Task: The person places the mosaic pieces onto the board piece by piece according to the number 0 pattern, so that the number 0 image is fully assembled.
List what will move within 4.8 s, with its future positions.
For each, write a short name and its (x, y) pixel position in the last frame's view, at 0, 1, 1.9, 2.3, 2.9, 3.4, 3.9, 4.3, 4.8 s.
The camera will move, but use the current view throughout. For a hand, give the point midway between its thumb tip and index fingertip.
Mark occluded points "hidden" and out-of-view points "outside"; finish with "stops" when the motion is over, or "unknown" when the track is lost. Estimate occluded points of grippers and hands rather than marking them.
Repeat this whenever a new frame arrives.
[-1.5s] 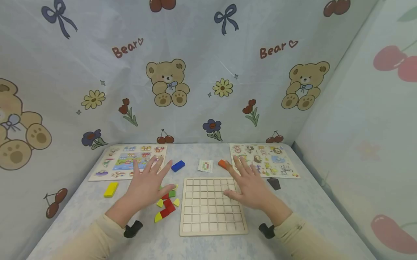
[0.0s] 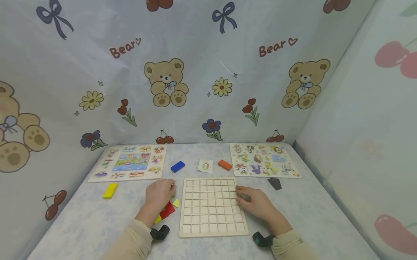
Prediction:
red square tile: (164, 197) (164, 197) (164, 197) (164, 197) (164, 197) (165, 196) (181, 191) (207, 188) (212, 188)
left hand: (176, 188) (207, 187) (208, 189) (197, 179) (165, 196) (168, 198) (184, 193) (211, 189) (215, 191)

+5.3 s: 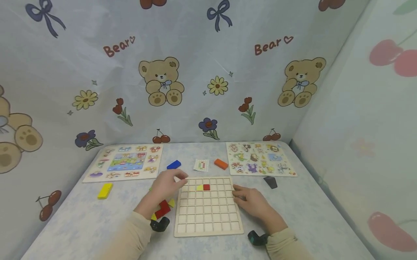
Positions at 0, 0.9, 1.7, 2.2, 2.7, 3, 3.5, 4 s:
yellow quarter-circle tile: (172, 203) (172, 199) (174, 200) (192, 188) (215, 186) stops
left hand: (190, 181) (177, 201) (177, 203) (195, 190) (218, 187) (219, 189) (214, 189) (156, 195)

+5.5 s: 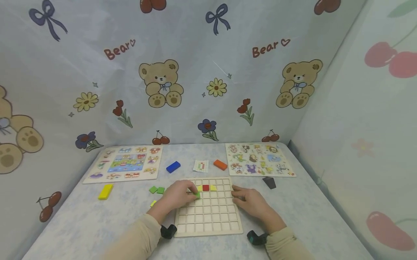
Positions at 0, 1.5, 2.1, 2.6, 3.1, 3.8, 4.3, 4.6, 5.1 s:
green square tile: (153, 190) (153, 188) (196, 206) (200, 201) stops
green square tile: (161, 191) (161, 191) (161, 191) (161, 191) (160, 190) (159, 190) (181, 197) (199, 210) (200, 209)
left hand: (200, 197) (156, 190) (199, 207) (201, 206) (176, 188) (162, 192) (184, 200) (200, 214) (201, 212)

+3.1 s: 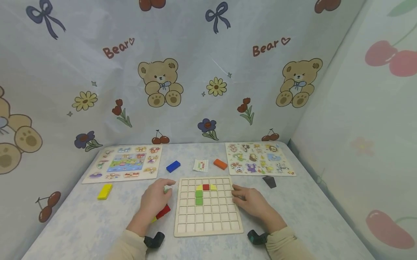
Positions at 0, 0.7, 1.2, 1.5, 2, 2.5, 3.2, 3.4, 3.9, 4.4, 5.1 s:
green square tile: (160, 190) (159, 189) (182, 197) (199, 210) stops
yellow quarter-circle tile: (154, 204) (154, 204) (154, 204) (154, 204) (154, 204) (164, 205) (177, 205) (195, 218) (195, 219) (200, 218) (200, 217)
left hand: (176, 188) (162, 191) (184, 199) (200, 214) (201, 212) (160, 202) (179, 207) (197, 220) (201, 224) (203, 222) (176, 192)

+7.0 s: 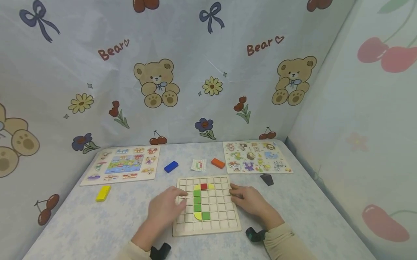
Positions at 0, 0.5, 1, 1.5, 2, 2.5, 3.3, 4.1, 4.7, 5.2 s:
red square tile: (161, 204) (161, 204) (162, 199) (204, 195) (213, 193) stops
red square tile: (164, 210) (164, 210) (164, 210) (164, 210) (164, 210) (164, 210) (168, 206) (213, 202) stops
left hand: (189, 200) (163, 205) (166, 201) (208, 198) (215, 196) (177, 196) (171, 209) (216, 205) (206, 202) (160, 215)

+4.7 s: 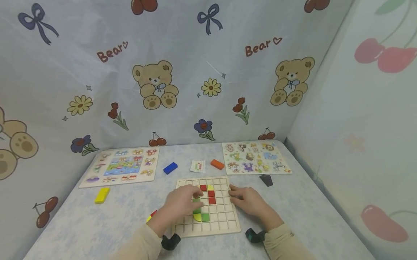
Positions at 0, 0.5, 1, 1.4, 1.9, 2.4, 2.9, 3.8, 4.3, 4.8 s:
red square tile: (154, 213) (154, 213) (155, 214) (190, 211) (214, 210) stops
yellow quarter-circle tile: (149, 219) (149, 219) (149, 219) (149, 219) (149, 219) (149, 219) (147, 217) (153, 214) (162, 214) (207, 214)
left hand: (205, 203) (160, 216) (160, 219) (193, 215) (217, 214) (206, 206) (154, 219) (158, 215) (165, 216) (209, 218)

